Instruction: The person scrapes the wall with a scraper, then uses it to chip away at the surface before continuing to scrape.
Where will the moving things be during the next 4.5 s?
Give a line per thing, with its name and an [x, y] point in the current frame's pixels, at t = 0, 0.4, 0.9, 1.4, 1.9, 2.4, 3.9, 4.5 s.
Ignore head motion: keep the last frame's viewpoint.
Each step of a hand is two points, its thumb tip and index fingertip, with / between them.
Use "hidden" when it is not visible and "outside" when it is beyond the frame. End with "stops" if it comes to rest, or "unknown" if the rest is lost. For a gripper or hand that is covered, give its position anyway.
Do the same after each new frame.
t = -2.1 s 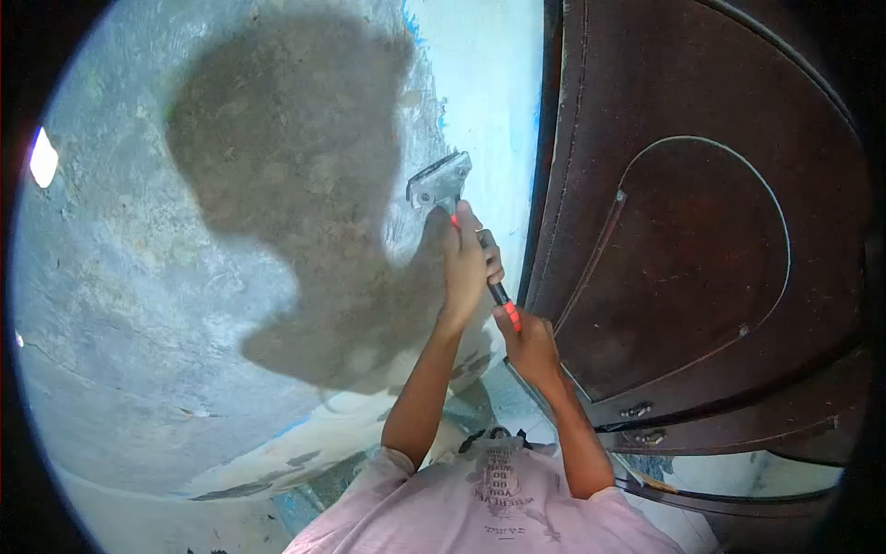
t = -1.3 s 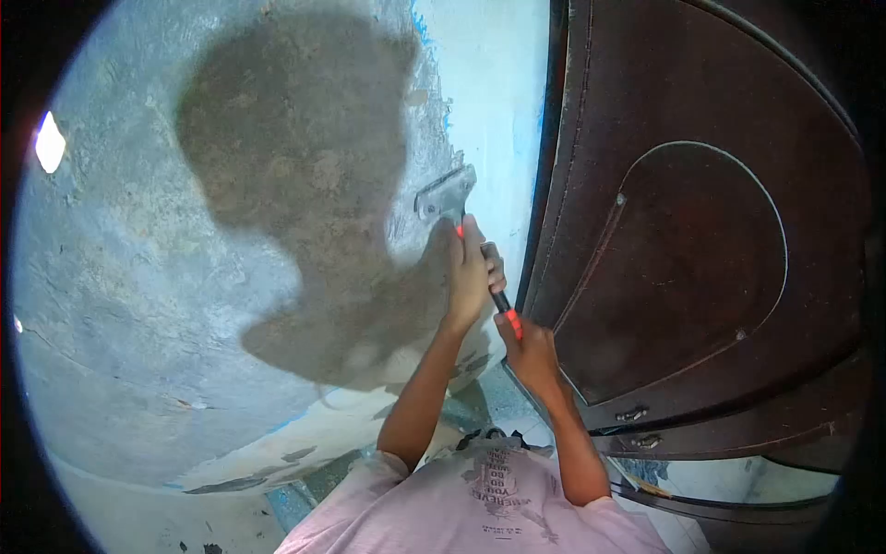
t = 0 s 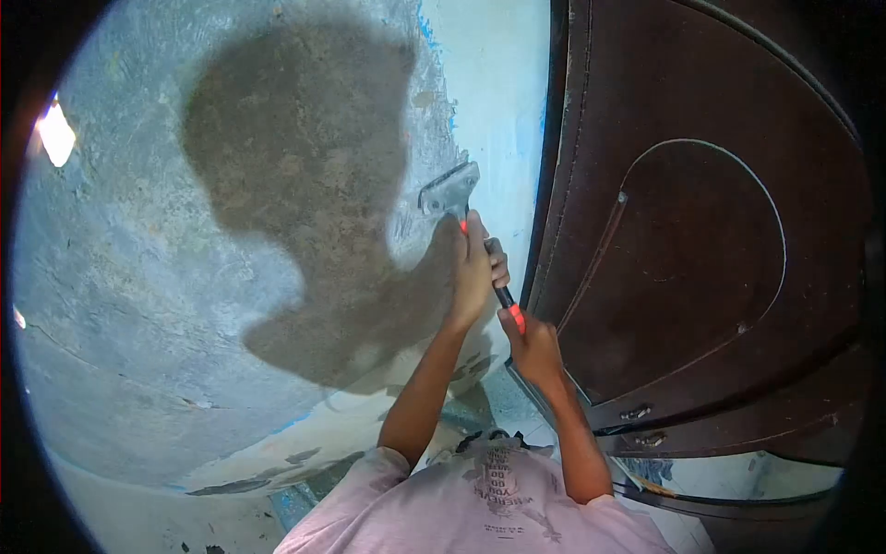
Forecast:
metal scraper with orange and black handle: [478, 248] [477, 257] [479, 240] [479, 248] [479, 245] [482, 245] [482, 254] [474, 220]
left hand: [472, 214]/[490, 241] [473, 221]/[488, 246] [467, 204]/[485, 236] [471, 214]/[486, 243] [470, 209]/[489, 232] [473, 208]/[487, 238] [474, 220]/[491, 247] [466, 188]/[485, 219]
right hand: [503, 317]/[507, 326] [503, 319]/[511, 328] [505, 308]/[513, 323] [504, 317]/[513, 330] [507, 313]/[515, 327] [509, 312]/[515, 321] [508, 319]/[513, 329] [499, 294]/[505, 303]

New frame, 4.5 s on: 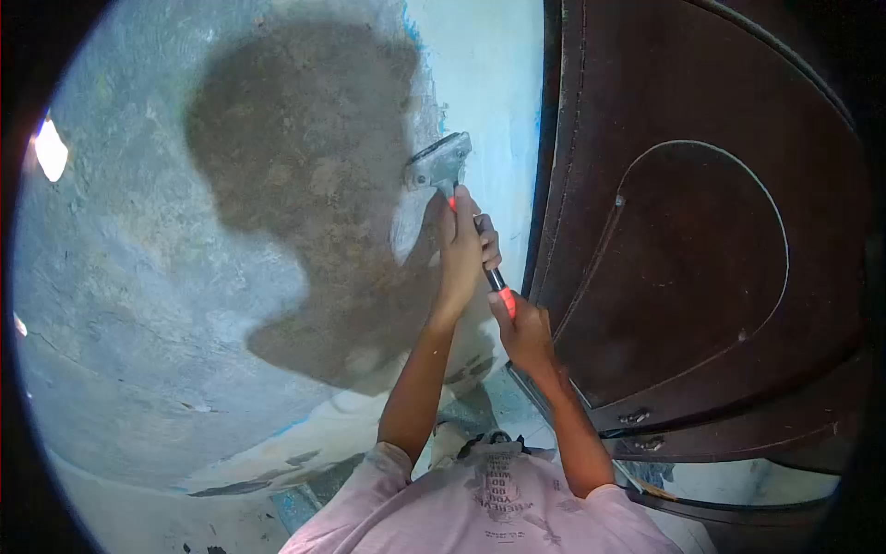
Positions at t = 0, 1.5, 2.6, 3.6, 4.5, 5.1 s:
metal scraper with orange and black handle: [467, 226] [468, 258] [472, 238] [467, 226] [459, 200] [464, 237]
left hand: [458, 194]/[477, 225] [450, 238]/[472, 240] [441, 218]/[478, 238] [435, 198]/[472, 230] [421, 167]/[464, 201] [431, 204]/[469, 235]
right hand: [492, 301]/[499, 309] [482, 329]/[487, 327] [498, 312]/[510, 286] [482, 306]/[498, 278] [479, 291]/[498, 265] [479, 317]/[496, 293]

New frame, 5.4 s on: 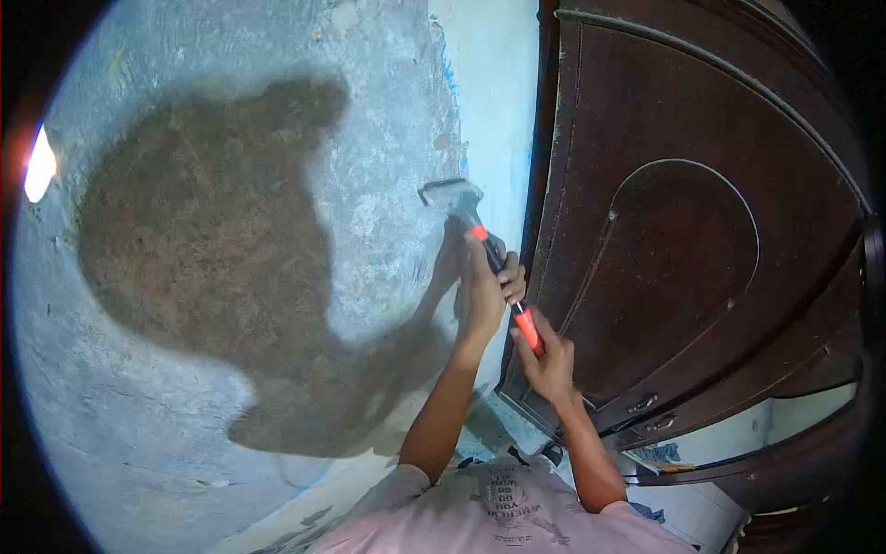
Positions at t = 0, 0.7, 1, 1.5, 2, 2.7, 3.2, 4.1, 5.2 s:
metal scraper with orange and black handle: [493, 259] [488, 233] [489, 244] [496, 257] [495, 272] [511, 244] [506, 253] [492, 253] [484, 259]
left hand: [463, 235]/[500, 259] [456, 202]/[496, 233] [459, 215]/[497, 243] [465, 228]/[501, 255] [464, 241]/[499, 267] [496, 212]/[515, 226] [488, 221]/[511, 244] [483, 215]/[497, 245] [482, 215]/[496, 245]
right hand: [520, 333]/[532, 307] [510, 318]/[522, 289] [510, 323]/[524, 294] [522, 333]/[537, 306] [524, 345]/[534, 314] [542, 320]/[551, 279] [538, 332]/[540, 296] [517, 332]/[525, 299] [501, 356]/[502, 322]

